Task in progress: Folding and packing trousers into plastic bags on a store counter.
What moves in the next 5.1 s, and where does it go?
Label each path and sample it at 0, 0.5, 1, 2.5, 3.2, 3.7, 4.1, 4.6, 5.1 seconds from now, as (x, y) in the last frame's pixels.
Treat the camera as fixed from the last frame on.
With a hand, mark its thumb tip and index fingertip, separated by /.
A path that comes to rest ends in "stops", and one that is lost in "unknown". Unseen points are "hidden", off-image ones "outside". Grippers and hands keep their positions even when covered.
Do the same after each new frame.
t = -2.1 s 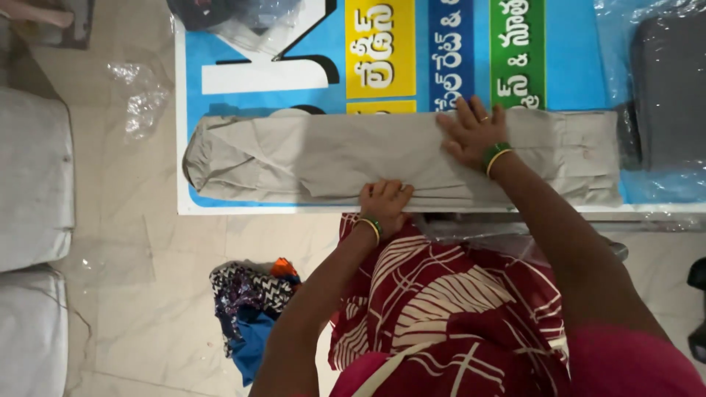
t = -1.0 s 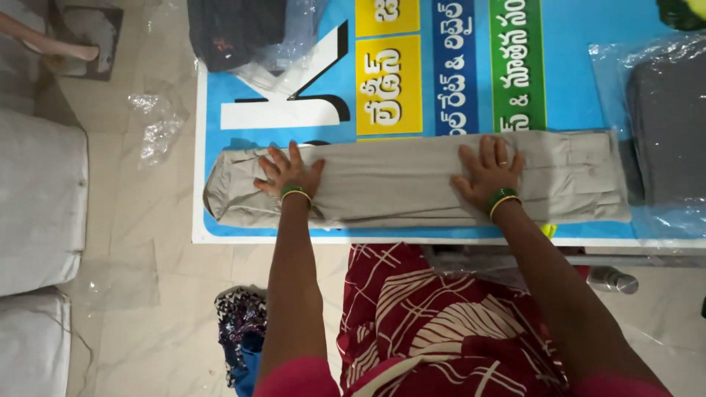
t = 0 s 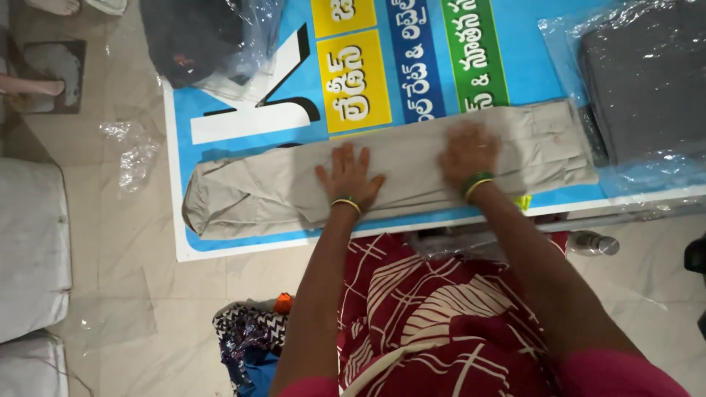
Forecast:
beige trousers: (392, 171) (390, 170) (390, 163) (388, 173) (383, 161) (385, 159) (381, 162) (384, 173) (394, 167)
left hand: (382, 177)/(363, 149) (301, 169)/(269, 158) (352, 182)/(322, 161) (262, 173)/(229, 163) (325, 181)/(299, 161) (286, 184)/(248, 172) (283, 185)/(251, 171) (218, 177)/(178, 189) (227, 174)/(214, 191)
right hand: (442, 156)/(452, 130) (510, 132)/(526, 111) (454, 155)/(465, 129) (520, 116)/(536, 102) (434, 155)/(445, 129) (504, 134)/(526, 111) (513, 137)/(522, 114) (535, 116)/(570, 117) (554, 110)/(564, 122)

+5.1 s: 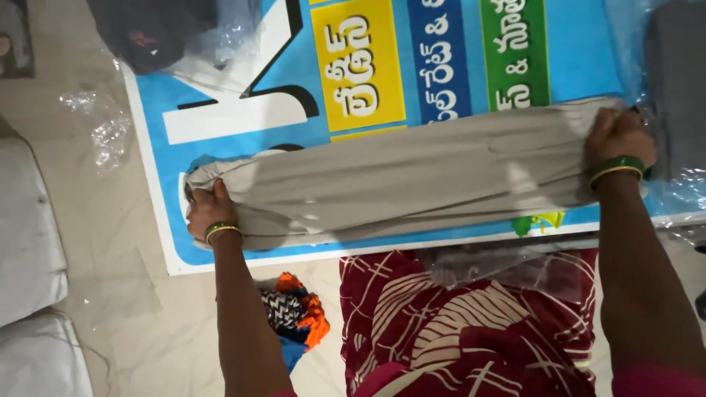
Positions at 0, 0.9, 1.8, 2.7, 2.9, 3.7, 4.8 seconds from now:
beige trousers: (410, 179) (409, 178) (413, 163) (394, 173) (387, 176) (352, 211) (328, 176)
left hand: (221, 182)/(209, 201) (246, 157)/(221, 159) (397, 203)/(378, 166) (406, 240)/(394, 207) (400, 244)/(391, 209) (364, 162)/(395, 152) (359, 171)/(348, 158)
right hand: (606, 114)/(615, 128) (613, 90)/(634, 92) (443, 194)/(452, 157) (569, 138)/(628, 122) (566, 147)/(600, 124) (517, 170)/(561, 110) (466, 178)/(481, 163)

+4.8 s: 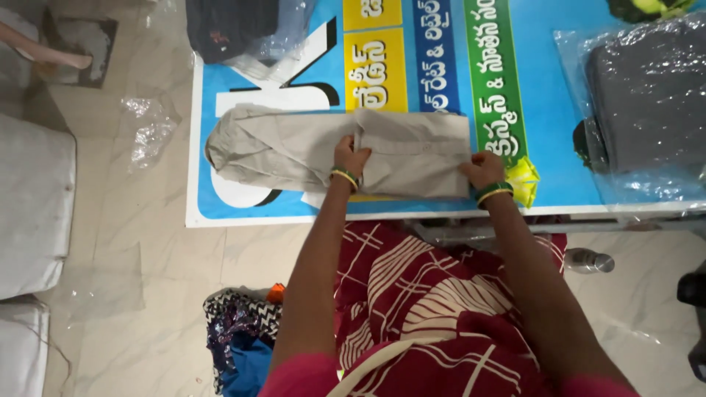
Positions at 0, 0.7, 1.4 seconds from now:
left hand: (370, 150)/(361, 141) (372, 133)/(366, 133) (362, 144)/(361, 141)
right hand: (459, 169)/(471, 159) (411, 189)/(406, 182) (423, 157)/(416, 147)

